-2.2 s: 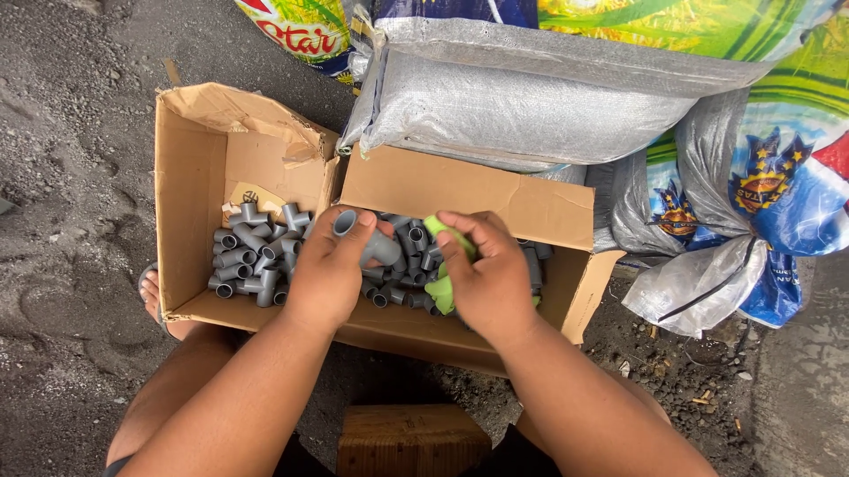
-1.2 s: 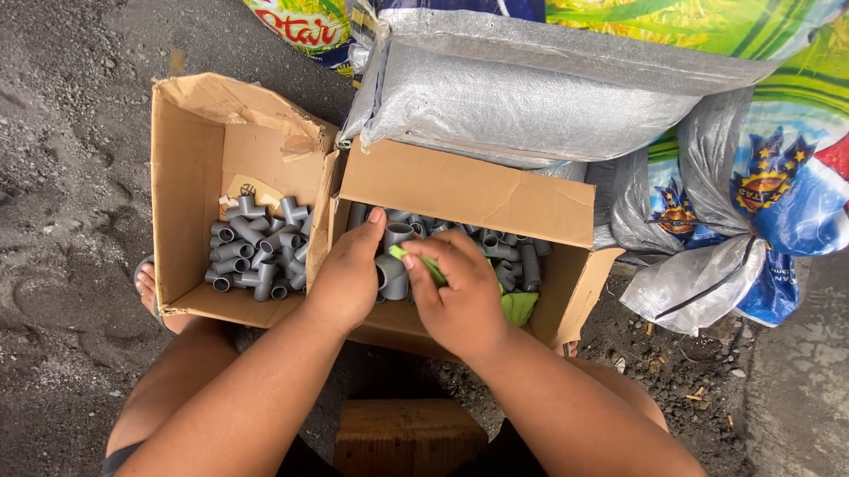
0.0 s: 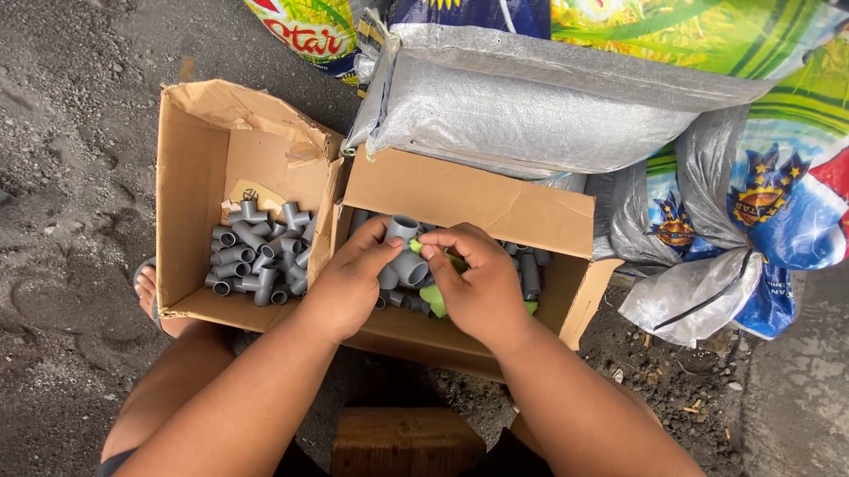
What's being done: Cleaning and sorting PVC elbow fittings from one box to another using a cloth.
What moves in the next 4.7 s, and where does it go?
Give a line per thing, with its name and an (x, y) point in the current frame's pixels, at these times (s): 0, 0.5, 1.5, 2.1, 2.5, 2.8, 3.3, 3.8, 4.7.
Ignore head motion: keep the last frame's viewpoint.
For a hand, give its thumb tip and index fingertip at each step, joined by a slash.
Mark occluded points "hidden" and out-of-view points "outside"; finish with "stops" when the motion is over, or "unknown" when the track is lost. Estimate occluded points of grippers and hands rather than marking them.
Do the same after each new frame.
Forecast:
green cloth: (440, 286) (508, 307) (505, 306) (457, 279) (449, 286) (452, 286) (455, 286) (499, 296) (456, 275)
gray PVC tee fitting: (403, 254) (395, 245) (393, 245) (394, 248) (385, 256) (396, 260) (418, 245) (426, 249) (399, 238)
left hand: (398, 240)/(412, 229) (409, 246)/(389, 229) (388, 240)/(371, 231) (397, 249)/(369, 240) (388, 242)/(355, 255) (375, 232)/(378, 270) (383, 232)/(414, 291) (397, 227)/(401, 292) (389, 253)/(384, 267)
right hand: (430, 247)/(421, 239) (430, 250)/(416, 231) (421, 260)/(416, 249) (432, 261)/(422, 245) (428, 270)/(421, 246) (434, 268)/(429, 243) (448, 258)/(439, 240) (405, 287)/(399, 278) (440, 245)/(435, 234)

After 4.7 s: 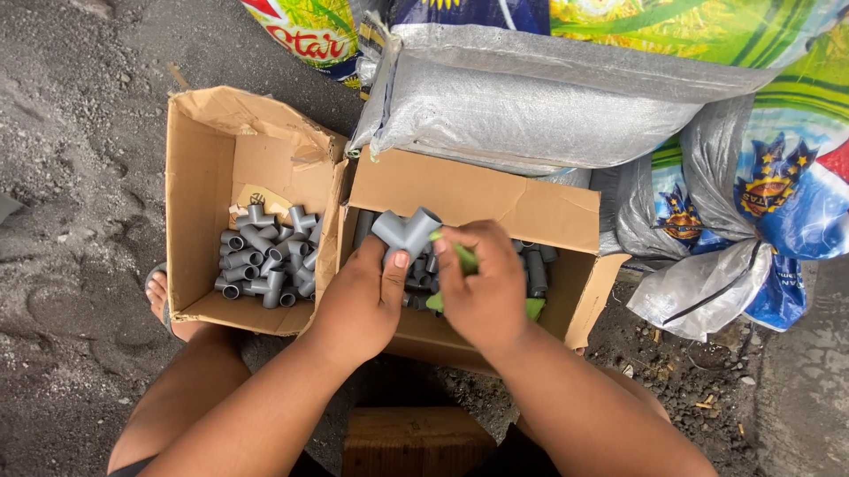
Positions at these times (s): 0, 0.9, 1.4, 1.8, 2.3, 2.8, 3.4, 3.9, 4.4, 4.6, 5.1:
green cloth: (464, 272) (491, 306) (507, 320) (513, 318) (515, 321) (441, 300) (452, 313) (454, 321) (451, 318) (512, 333) (472, 313)
gray PVC tee fitting: (407, 236) (398, 243) (398, 248) (410, 243) (411, 248) (410, 276) (400, 285) (408, 267) (414, 278) stops
left hand: (397, 251)/(393, 265) (380, 258)/(386, 262) (394, 269)/(381, 249) (401, 265)/(394, 259) (400, 271)/(386, 264) (393, 288)/(389, 293) (400, 304)/(375, 287) (386, 276)/(391, 301) (385, 275)/(419, 312) (383, 272)/(413, 316) (391, 273)/(418, 321)
right hand: (449, 242)/(443, 230) (397, 278)/(394, 273) (409, 273)/(403, 267) (419, 268)/(415, 260) (422, 271)/(412, 264) (432, 274)/(426, 269) (437, 284)/(424, 272) (429, 287)/(423, 279) (447, 282)/(437, 276) (424, 298)/(418, 294) (447, 280)/(442, 273)

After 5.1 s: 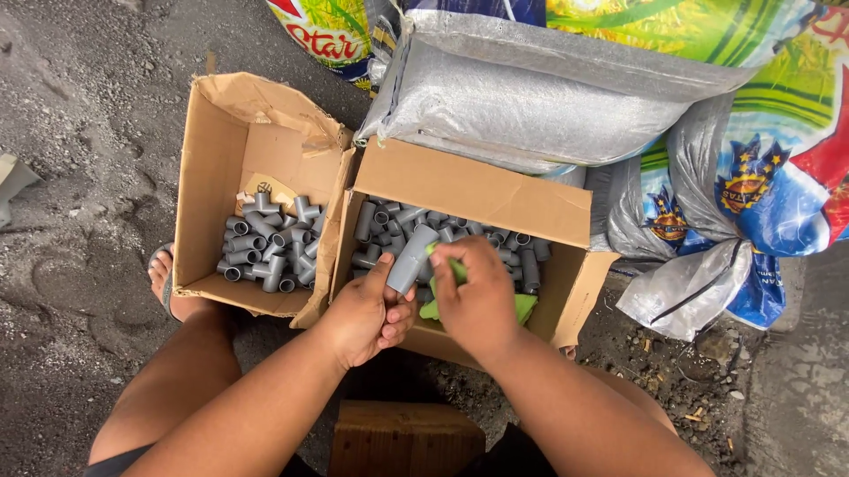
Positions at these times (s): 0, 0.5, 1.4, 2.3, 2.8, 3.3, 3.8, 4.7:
green cloth: (464, 289) (444, 287) (565, 283) (557, 298) (557, 292) (533, 264) (523, 253) (516, 260)
gray PVC tee fitting: (413, 258) (343, 242) hidden hidden hidden hidden hidden hidden
gray PVC tee fitting: hidden hidden hidden hidden (458, 259) (447, 259) (431, 217) (421, 223)
left hand: (390, 251)/(413, 297) (342, 252)/(352, 272) (438, 296)/(433, 291) (450, 271)/(436, 251) (463, 276)/(459, 243) (447, 271)/(448, 234) (432, 236)/(414, 216) (414, 232)/(410, 232)
right hand: (442, 258)/(438, 250) (459, 271)/(450, 246) (610, 246)/(562, 264) (487, 346)/(485, 326) (481, 317)/(478, 297) (484, 259)/(482, 233) (445, 228)/(445, 211) (445, 246)/(439, 212)

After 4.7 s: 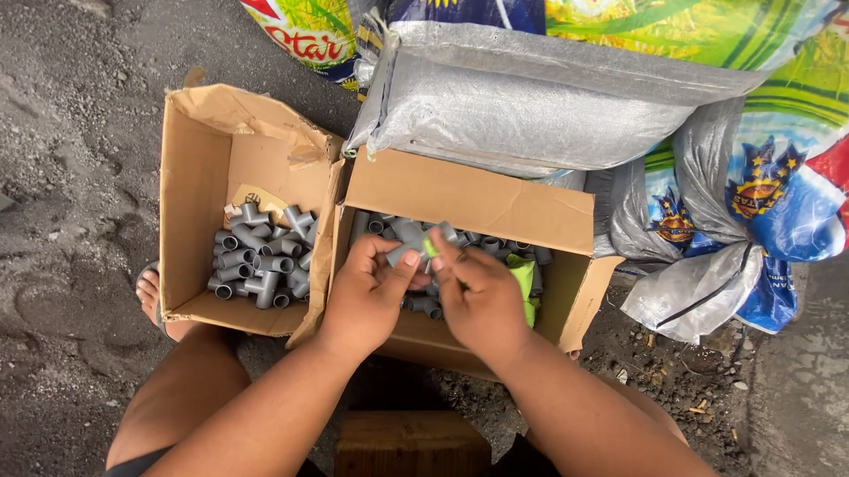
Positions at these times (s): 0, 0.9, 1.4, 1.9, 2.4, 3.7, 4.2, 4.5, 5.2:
green cloth: (517, 284) (509, 282) (507, 270) (466, 257) (503, 285) (510, 318) (473, 371) (507, 359) (505, 372)
gray PVC tee fitting: (417, 244) (409, 239) (410, 239) (416, 243) (408, 240) (417, 298) (434, 356) (409, 334) (416, 354)
left hand: (410, 255)/(406, 253) (410, 258)/(394, 244) (409, 256)/(396, 242) (419, 264)/(406, 239) (405, 253)/(394, 236) (416, 322)/(404, 301) (427, 388)/(410, 324) (405, 352)/(403, 332) (394, 371)/(402, 386)
right hand: (443, 269)/(434, 235) (434, 269)/(416, 237) (438, 257)/(424, 232) (446, 245)/(437, 222) (426, 276)/(416, 237) (446, 309)/(433, 295) (466, 359)/(456, 335) (425, 374)/(418, 347) (410, 385)/(403, 365)

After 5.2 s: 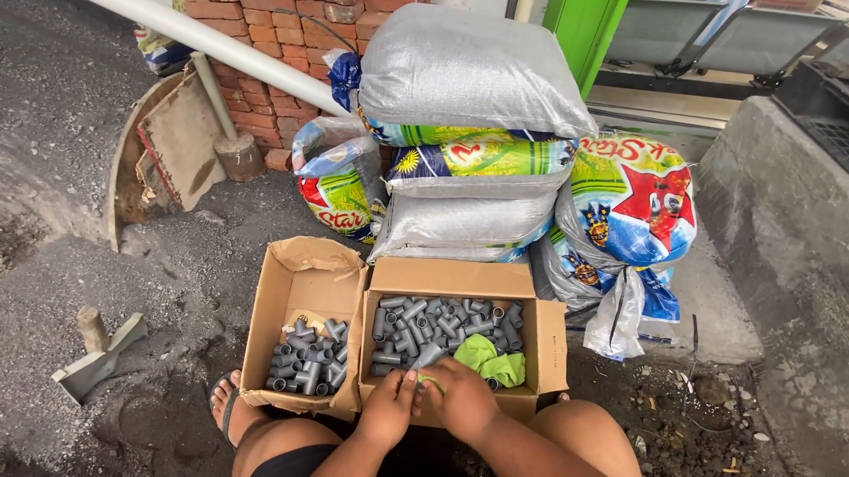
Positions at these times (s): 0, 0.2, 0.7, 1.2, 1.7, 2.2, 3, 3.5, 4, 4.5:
left hand: (412, 372)/(420, 391) (414, 375)/(420, 398) (411, 372)/(411, 392) (423, 378)/(407, 393) (423, 368)/(404, 383) (427, 372)/(412, 347) (422, 375)/(407, 336) (423, 375)/(410, 343) stops
right hand: (424, 382)/(418, 371) (439, 369)/(434, 359) (424, 384)/(418, 372) (438, 366)/(433, 353) (432, 378)/(423, 364) (445, 360)/(441, 349) (429, 363)/(415, 356) (430, 357)/(425, 351) (439, 350)/(432, 342) (425, 363)/(415, 357)

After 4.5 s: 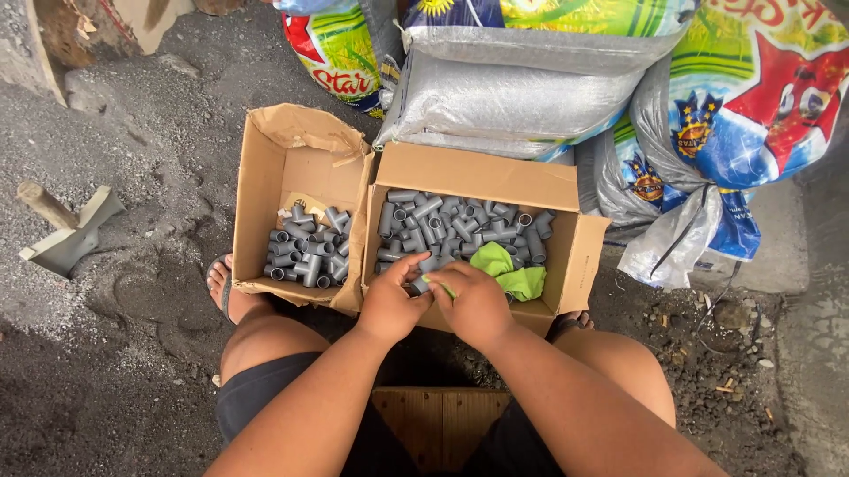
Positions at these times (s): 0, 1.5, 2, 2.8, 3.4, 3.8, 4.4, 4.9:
green cloth: (507, 272) (480, 280) (498, 276) (523, 298) (519, 301) (525, 314) (557, 319) (577, 332)
gray PVC tee fitting: (424, 273) (418, 271) (441, 274) (468, 291) (475, 291) (500, 290) (544, 253) (556, 273)
left hand: (426, 293)/(422, 254) (424, 282)/(416, 258) (447, 288)/(441, 266) (479, 304)/(465, 277) (480, 298)/(464, 271) (507, 301)/(486, 266) (554, 268)/(519, 220) (561, 290)/(529, 239)
right hand: (434, 283)/(424, 275) (454, 276)/(453, 274) (464, 274)/(459, 262) (484, 300)/(478, 276) (496, 290)/(486, 268) (521, 292)/(512, 275) (565, 257)/(561, 239) (595, 280)/(586, 263)

